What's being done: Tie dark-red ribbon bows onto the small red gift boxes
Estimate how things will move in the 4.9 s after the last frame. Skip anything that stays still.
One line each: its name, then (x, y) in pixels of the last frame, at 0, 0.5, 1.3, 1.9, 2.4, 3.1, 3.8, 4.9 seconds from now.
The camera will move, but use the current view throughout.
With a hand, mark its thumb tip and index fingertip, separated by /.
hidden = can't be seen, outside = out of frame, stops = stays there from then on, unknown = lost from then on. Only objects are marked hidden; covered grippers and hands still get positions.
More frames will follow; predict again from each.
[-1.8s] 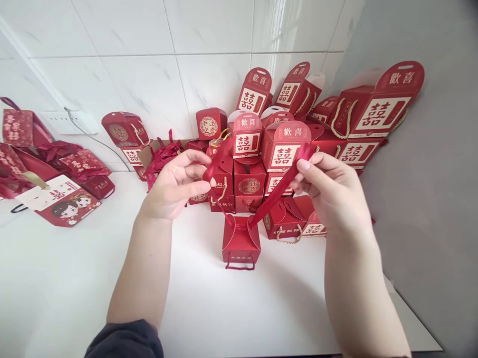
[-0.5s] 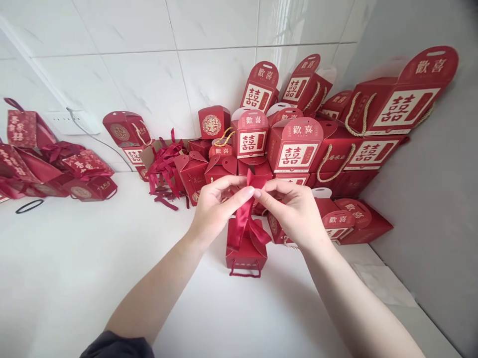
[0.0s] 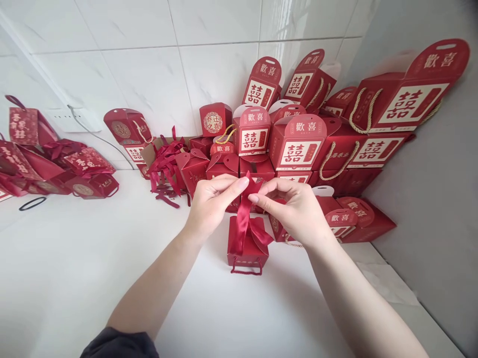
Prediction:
small red gift box: (248, 246) (248, 246) (248, 246) (250, 245) (260, 248) (263, 249) (265, 247) (264, 252)
dark-red satin ribbon: (246, 213) (247, 215) (259, 204) (286, 191) (250, 196) (265, 198) (291, 178) (293, 185)
left hand: (249, 180)/(251, 197) (255, 187)/(257, 198) (253, 192)/(261, 184) (246, 249)/(260, 221) (263, 253)/(272, 235) (263, 253)/(266, 248) (263, 244)/(270, 242) (266, 244)/(271, 243)
right hand: (249, 197)/(256, 200) (251, 197)/(261, 200) (262, 190)/(269, 204) (314, 159)/(316, 178) (252, 166)/(263, 185) (267, 180)/(275, 195) (301, 154)/(309, 182) (310, 152)/(315, 176)

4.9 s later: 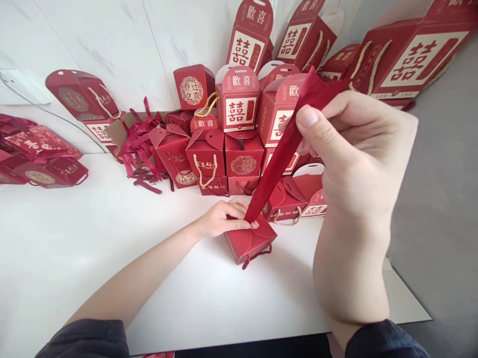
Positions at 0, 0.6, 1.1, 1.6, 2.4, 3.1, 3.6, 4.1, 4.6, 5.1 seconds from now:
small red gift box: (249, 237) (249, 236) (251, 237) (254, 212) (248, 241) (249, 238) (248, 238) (247, 241) (249, 243) (247, 245)
dark-red satin ribbon: (281, 159) (242, 205) (244, 207) (205, 229) (222, 247) (259, 225) (246, 231) (236, 232) (247, 234) (235, 251)
left hand: (252, 228)/(258, 226) (255, 229)/(258, 228) (253, 231)/(257, 225) (257, 219)/(250, 229) (253, 225)/(248, 232) (252, 229)/(254, 231) (250, 231)/(251, 233) (250, 229)/(252, 232) (249, 233)/(251, 233) (240, 225)/(244, 227)
right hand: (304, 112)/(309, 144) (262, 206)/(262, 217) (269, 197)/(270, 209) (209, 267)/(217, 278) (256, 219)/(250, 211) (332, 214)/(316, 239) (275, 215)/(276, 194) (264, 227)/(260, 230) (260, 224)/(257, 222) (258, 227)/(252, 229)

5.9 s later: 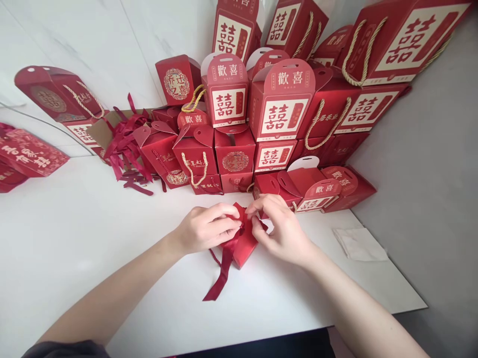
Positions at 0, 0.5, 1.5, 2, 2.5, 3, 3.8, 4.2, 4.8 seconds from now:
dark-red satin ribbon: (230, 249) (232, 246) (265, 210) (249, 219) (251, 218) (253, 221) (240, 226) (239, 228) (238, 233)
left hand: (236, 222)/(235, 225) (236, 223)/(235, 225) (237, 224)/(239, 226) (239, 225)/(244, 228) (236, 222)/(242, 226) (236, 223)/(241, 228) (226, 234)/(206, 229) (227, 234)/(214, 238) (226, 238)/(212, 239)
right hand: (255, 223)/(248, 218) (255, 223)/(243, 214) (326, 191)/(319, 183) (258, 220)/(253, 223) (269, 216)/(258, 222) (262, 207)/(262, 206) (265, 219)/(263, 215) (256, 212)/(274, 228) (250, 223)/(256, 223)

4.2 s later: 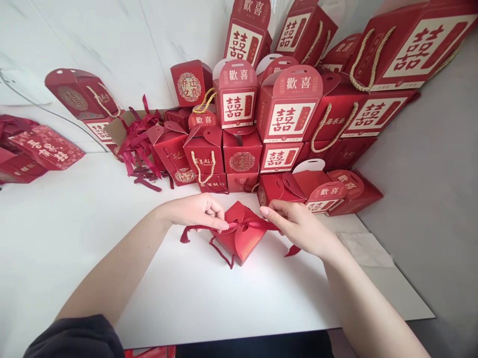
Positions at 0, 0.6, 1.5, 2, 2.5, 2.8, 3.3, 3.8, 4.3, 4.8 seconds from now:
dark-red satin ribbon: (243, 225) (242, 229) (242, 225) (238, 226) (234, 227) (234, 228) (236, 227) (235, 228) (233, 227) (233, 232)
left hand: (231, 230)/(219, 233) (231, 233)/(217, 234) (229, 234)/(225, 236) (228, 219)/(223, 217) (227, 232)/(219, 229) (230, 233)/(212, 234) (226, 231)/(220, 233) (223, 228)/(207, 232) (219, 219)/(204, 231) (204, 244)/(204, 240)
right hand: (260, 210)/(277, 226) (254, 220)/(260, 221) (256, 217)/(256, 221) (256, 221)/(272, 229) (242, 231)/(265, 231) (243, 232)/(264, 232) (255, 223)/(266, 234) (254, 225)/(272, 234) stops

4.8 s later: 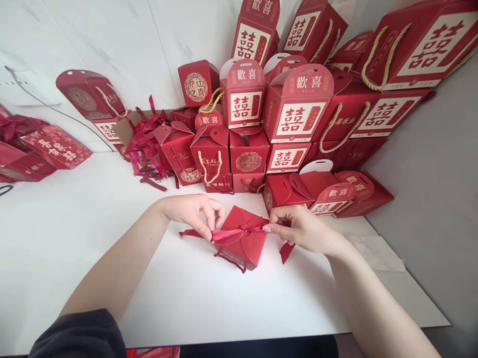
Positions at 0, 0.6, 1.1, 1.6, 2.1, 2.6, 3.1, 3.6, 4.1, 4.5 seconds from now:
small red gift box: (241, 238) (242, 237) (246, 238) (244, 241) (245, 241) (246, 240) (245, 241) (252, 239) (250, 236) (247, 235)
dark-red satin ribbon: (240, 232) (250, 221) (251, 225) (236, 231) (242, 223) (242, 226) (242, 227) (249, 222) (251, 225) (253, 230)
left hand: (212, 243)/(211, 240) (244, 224)/(240, 226) (248, 230)/(252, 222) (250, 226)/(249, 226) (251, 229)/(242, 221) (248, 225)/(235, 219) (248, 230)/(239, 219) (239, 221)/(247, 222) (241, 218)/(244, 226) (241, 219)/(240, 229)
right hand: (264, 228)/(283, 234) (268, 222)/(277, 232) (267, 229)/(261, 235) (251, 226)/(240, 220) (250, 216)/(252, 225) (249, 223)/(248, 223) (255, 230)/(247, 232) (257, 227)/(256, 223) (256, 224)/(252, 224) (262, 221)/(260, 220)

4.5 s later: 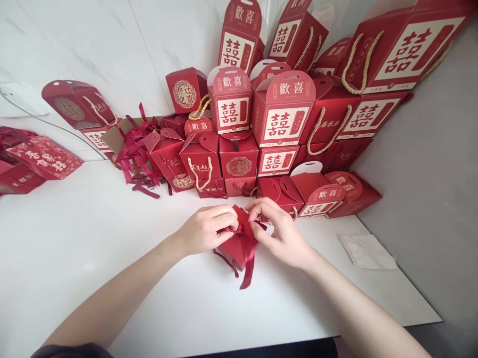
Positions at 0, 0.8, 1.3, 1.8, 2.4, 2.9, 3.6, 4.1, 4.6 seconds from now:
dark-red satin ribbon: (244, 237) (237, 230) (237, 229) (235, 233) (232, 236) (231, 236) (232, 235) (234, 233) (234, 230)
left hand: (232, 226)/(232, 236) (229, 230)/(226, 219) (228, 224)/(224, 230) (215, 229)/(208, 234) (224, 246)/(214, 243) (215, 229)/(221, 229) (214, 218)/(227, 225) (219, 217)/(222, 222) (216, 216)/(227, 216)
right hand: (253, 227)/(251, 226) (243, 228)/(248, 231) (244, 230)/(249, 233) (259, 232)/(262, 233) (247, 231)/(253, 235) (247, 227)/(250, 236) (246, 226)/(250, 239) (248, 223)/(255, 238) (248, 222)/(255, 237)

